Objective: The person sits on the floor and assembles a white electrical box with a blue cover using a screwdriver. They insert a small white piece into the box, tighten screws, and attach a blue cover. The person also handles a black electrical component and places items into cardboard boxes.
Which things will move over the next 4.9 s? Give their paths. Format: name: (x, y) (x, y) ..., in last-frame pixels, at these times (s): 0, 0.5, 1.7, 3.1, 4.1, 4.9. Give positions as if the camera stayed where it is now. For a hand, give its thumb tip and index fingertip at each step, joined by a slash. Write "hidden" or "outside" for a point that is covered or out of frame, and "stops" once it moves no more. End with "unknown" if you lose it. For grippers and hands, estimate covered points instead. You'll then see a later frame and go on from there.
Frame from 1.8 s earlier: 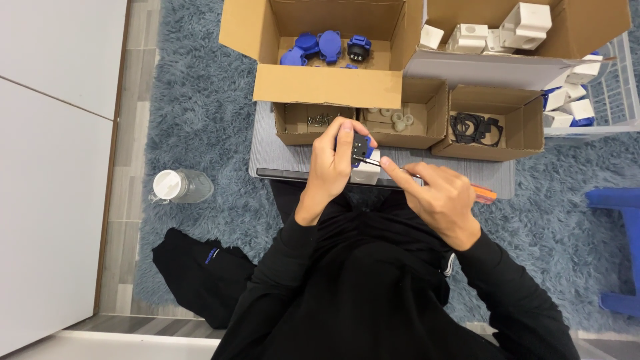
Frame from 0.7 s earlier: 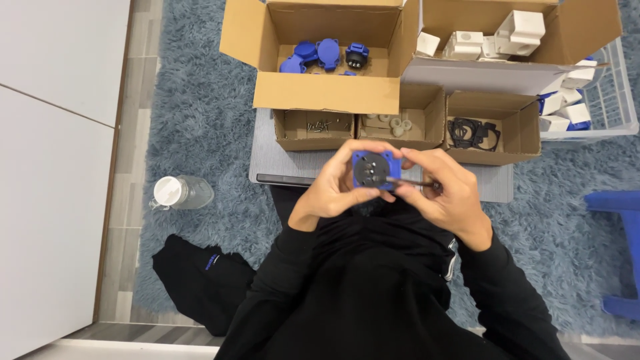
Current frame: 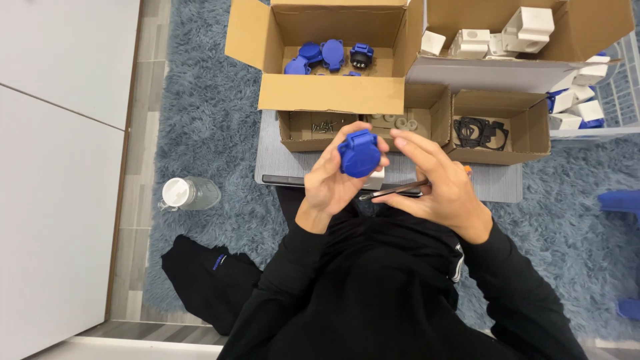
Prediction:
blue and black socket with flip cover: (359, 154) (379, 155) (382, 170) (379, 160) (383, 156) (349, 150)
orange-handled screwdriver: (416, 184) (419, 175) (449, 149) (446, 172) (436, 176) (440, 182)
left hand: (335, 152)/(368, 127) (358, 142)/(388, 124) (357, 141)/(403, 153) (393, 182)/(372, 133) (391, 177)/(383, 133) (367, 165)/(353, 123)
right hand: (376, 193)/(395, 138) (380, 170)/(388, 134) (410, 164)/(408, 141) (411, 160)/(403, 137) (403, 160)/(401, 141) (416, 206)/(423, 171)

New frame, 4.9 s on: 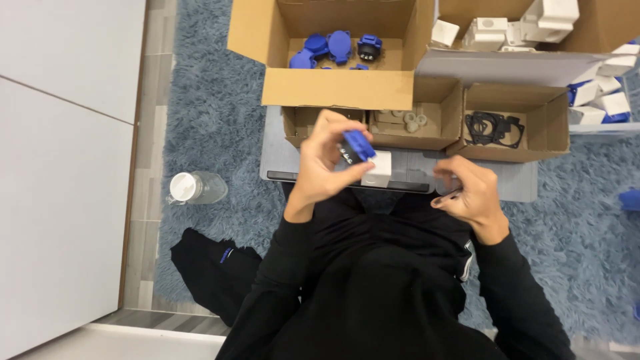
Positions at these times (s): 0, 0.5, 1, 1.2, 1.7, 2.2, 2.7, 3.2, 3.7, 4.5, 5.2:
blue and black socket with flip cover: (355, 148) (292, 85) (354, 47) (375, 62) stops
orange-handled screwdriver: (450, 182) (470, 174) (466, 170) stops
white plastic electrical box: (377, 169) (377, 169) (377, 169) (377, 169) (378, 167) (388, 174) (394, 175) (394, 184) (401, 186) (390, 177) (388, 184)
left hand: (373, 164)/(360, 121) (265, 50)/(303, 59) (367, 46)/(350, 25) (374, 72)/(355, 60) (393, 184)/(373, 151) (377, 186)/(375, 158) (382, 191)/(381, 154) (391, 206)/(384, 164) (388, 206)/(381, 152) (391, 207)/(377, 150) (394, 208)/(390, 176)
right hand: (425, 206)/(433, 169) (437, 166)/(459, 174) (431, 169)/(456, 169) (431, 170)/(457, 168) (436, 170)/(450, 164) (411, 194)/(415, 151) (391, 189)/(409, 161) (401, 212)/(420, 157) (394, 205)/(424, 169) (399, 197)/(415, 152) (403, 199)/(407, 156)

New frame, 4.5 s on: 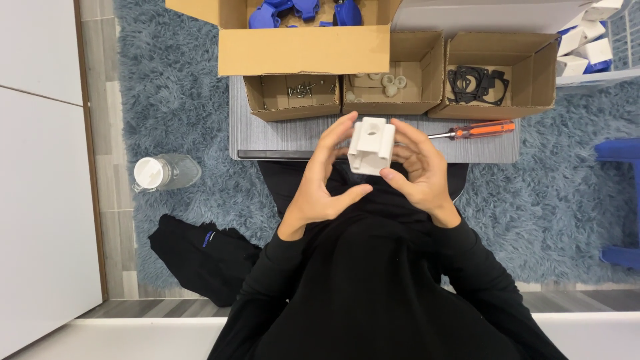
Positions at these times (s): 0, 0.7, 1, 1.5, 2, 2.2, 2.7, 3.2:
white plastic electrical box: (371, 146) (369, 154) (363, 157) (405, 120) outside outside stops
left hand: (372, 182)/(353, 119) (375, 183)/(369, 149) (371, 179)/(362, 124) (362, 168)/(367, 162) (349, 140)/(355, 138) (349, 140)/(354, 139) (356, 143)/(361, 142) (361, 134)/(365, 135)
right hand: (381, 169)/(396, 119) (384, 172)/(387, 123) (373, 178)/(371, 145) (401, 142)/(420, 89) outside outside outside (553, 60)/(575, 50)

